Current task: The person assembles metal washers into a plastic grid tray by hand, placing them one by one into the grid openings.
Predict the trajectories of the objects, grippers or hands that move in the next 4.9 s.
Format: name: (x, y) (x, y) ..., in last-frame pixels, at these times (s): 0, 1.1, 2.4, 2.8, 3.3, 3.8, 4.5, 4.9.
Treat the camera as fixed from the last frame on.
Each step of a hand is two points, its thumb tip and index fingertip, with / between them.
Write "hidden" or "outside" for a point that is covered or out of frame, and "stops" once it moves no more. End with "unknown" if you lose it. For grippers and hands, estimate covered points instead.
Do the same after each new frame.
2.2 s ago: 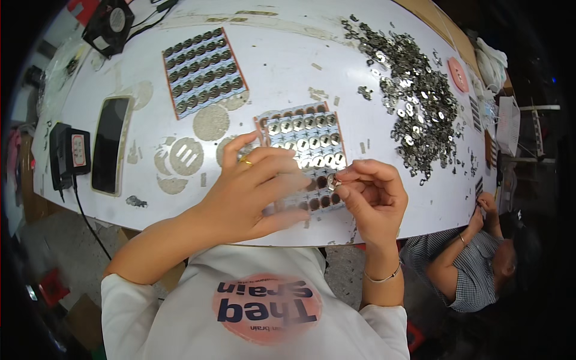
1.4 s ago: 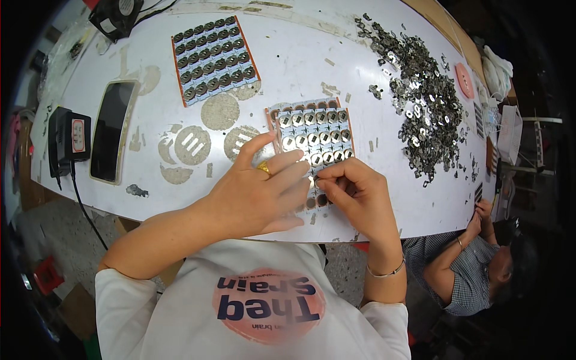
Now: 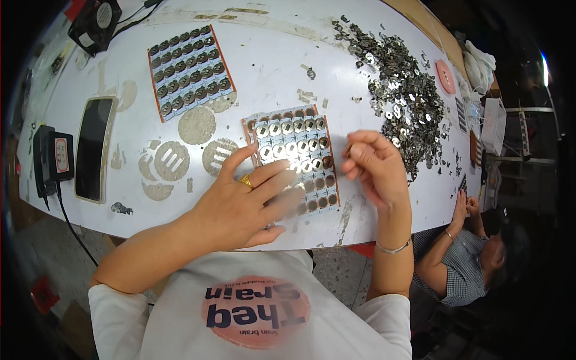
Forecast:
metal washer: (347, 151) (310, 186) hidden hidden hidden hidden hidden hidden
metal washer: hidden hidden hidden hidden (357, 99) (361, 101) (346, 167) (343, 179)
right hand: (355, 147)/(350, 136) (315, 196)/(316, 186) (331, 183)/(322, 177) (322, 188)/(317, 180) (322, 188)/(323, 180) (362, 112)/(360, 97) (346, 173)/(346, 165) (347, 185)/(342, 170)

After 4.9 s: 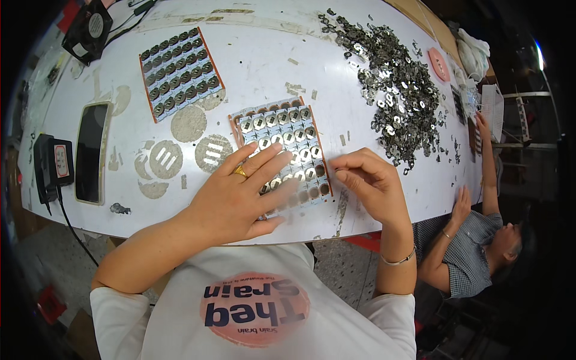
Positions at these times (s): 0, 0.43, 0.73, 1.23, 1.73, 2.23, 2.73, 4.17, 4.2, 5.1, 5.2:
metal washer: (335, 168) (319, 171) stops
metal washer: hidden hidden hidden hidden hidden hidden (353, 109) (286, 190) (285, 189) (268, 202) (269, 202)
right hand: (341, 175)/(334, 159) (324, 175)/(320, 167) (321, 175)/(320, 167) (322, 174)/(323, 164) (321, 172)/(323, 164) (326, 171)/(328, 163) (360, 113)/(358, 101) (289, 196)/(290, 177) (289, 197)/(289, 178) (273, 214)/(277, 198) (271, 215)/(275, 201)

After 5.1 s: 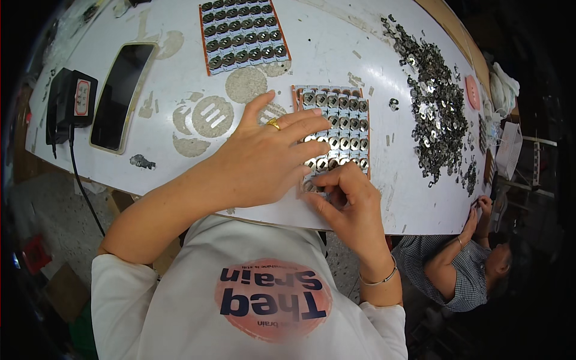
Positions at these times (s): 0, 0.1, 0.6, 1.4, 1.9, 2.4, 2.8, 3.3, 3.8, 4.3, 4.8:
metal washer: (393, 104) (393, 104) (393, 104) (384, 102) (332, 176) (313, 186) (314, 187) hidden hidden hidden hidden
metal washer: hidden hidden hidden hidden (391, 115) (391, 115) (391, 115) (391, 114) (353, 180) (334, 178) hidden
left hand: (299, 170)/(319, 153) (300, 171)/(319, 154) (309, 189)/(323, 152) (306, 189)/(322, 151) (289, 199)/(300, 186) (290, 202)/(297, 189) (290, 202)/(298, 190) (290, 201)/(311, 188) (298, 198)/(313, 185) (297, 198)/(311, 187) (297, 195)/(317, 184)
right hand: (310, 198)/(319, 182) (308, 199)/(317, 185) (403, 108)/(405, 92) (380, 111)/(380, 93) (337, 183)/(334, 173) (320, 195)/(320, 184) (318, 198)/(323, 187) (390, 121)/(393, 102) (359, 180)/(351, 166) (335, 187)/(336, 174) (368, 165)/(371, 153)

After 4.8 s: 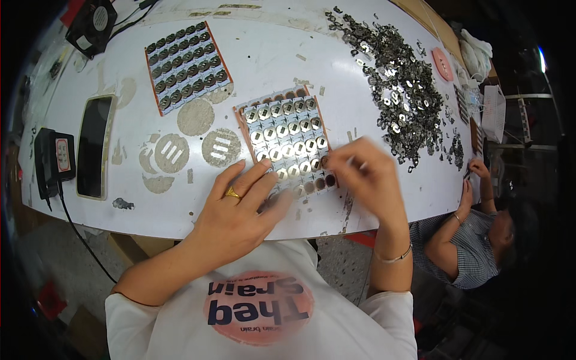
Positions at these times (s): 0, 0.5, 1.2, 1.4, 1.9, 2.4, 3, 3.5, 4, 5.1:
metal washer: hidden (371, 123) (347, 168) (325, 178) (301, 191) (302, 193) hidden hidden hidden hidden
metal washer: hidden hidden hidden hidden hidden hidden (348, 107) (350, 150) (320, 182) (315, 190)
left hand: (268, 209)/(284, 195) (268, 217)/(277, 202) (266, 213)/(284, 200) (269, 212)/(283, 199) (272, 210)/(283, 200) (269, 210)/(289, 198) (271, 212)/(294, 196) (271, 211)/(292, 194) (270, 213)/(295, 197) (273, 215)/(296, 200)
right hand: (333, 166)/(334, 153) (377, 140)/(377, 123) (352, 163)/(345, 156) (330, 177)/(325, 171) (306, 198)/(308, 187) (318, 198)/(313, 182) (353, 119)/(347, 99) (349, 158)/(347, 144) (329, 179)/(322, 174) (320, 199)/(321, 186)

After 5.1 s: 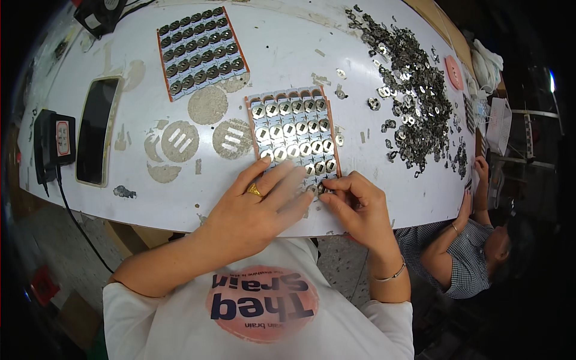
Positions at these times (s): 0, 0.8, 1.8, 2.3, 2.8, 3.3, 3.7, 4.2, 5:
blue grid tray with orange edges: (293, 148) (290, 148) (291, 147) (292, 141) (286, 143) (259, 85) (187, 49) stops
blue grid tray with orange edges: hidden hidden hidden hidden hidden (285, 155) (285, 155) (285, 153) (313, 168)
metal washer: hidden (346, 152) (325, 184) (325, 179) (323, 176) hidden hidden hidden hidden
left hand: (279, 211)/(303, 197) (298, 209)/(313, 188) (290, 203)/(311, 191) (293, 194)/(314, 177) (255, 191)/(250, 151) (221, 147)/(219, 100) (157, 78)/(155, 40) (259, 197)/(268, 167) (286, 198)/(290, 172)
right hand: (327, 198)/(329, 184) (348, 159)/(347, 140) (330, 183)/(328, 175) (328, 197)/(329, 177) (326, 189)/(333, 165) (332, 169)/(337, 143) (324, 132)/(325, 105) (339, 83)/(337, 78) (353, 92)/(348, 82)

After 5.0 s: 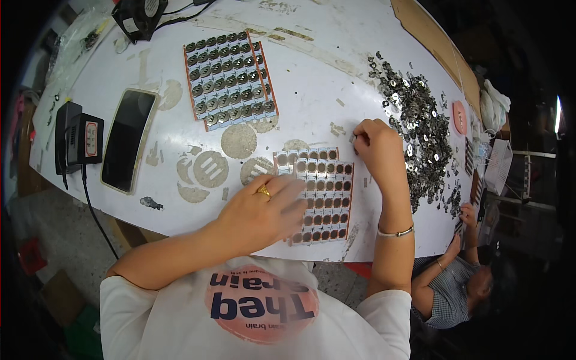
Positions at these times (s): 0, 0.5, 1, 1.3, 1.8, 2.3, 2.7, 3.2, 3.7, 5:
metal washer: hidden hidden (354, 143) (353, 142) (304, 178) (313, 167) (299, 169) stops
metal washer: hidden hidden hidden hidden (352, 143) (352, 143) (352, 143) (352, 143) (353, 143) (310, 169)
left hand: (293, 226)/(301, 205) (298, 214)/(302, 203) (297, 205)/(303, 194) (297, 205)/(304, 196) (292, 186)/(293, 180) (293, 213)/(302, 189) (295, 223)/(291, 201) (297, 223)/(291, 201) (294, 226)/(295, 200) (295, 224)/(297, 196)
right hand: (364, 139)/(362, 129) (361, 146)/(359, 140) (367, 130)/(366, 123) (357, 134)/(359, 121) (310, 186)/(309, 165) (318, 168)/(316, 162) (307, 175)/(305, 168) (307, 176)/(309, 167) (359, 153)/(358, 133) (316, 171)/(319, 161)

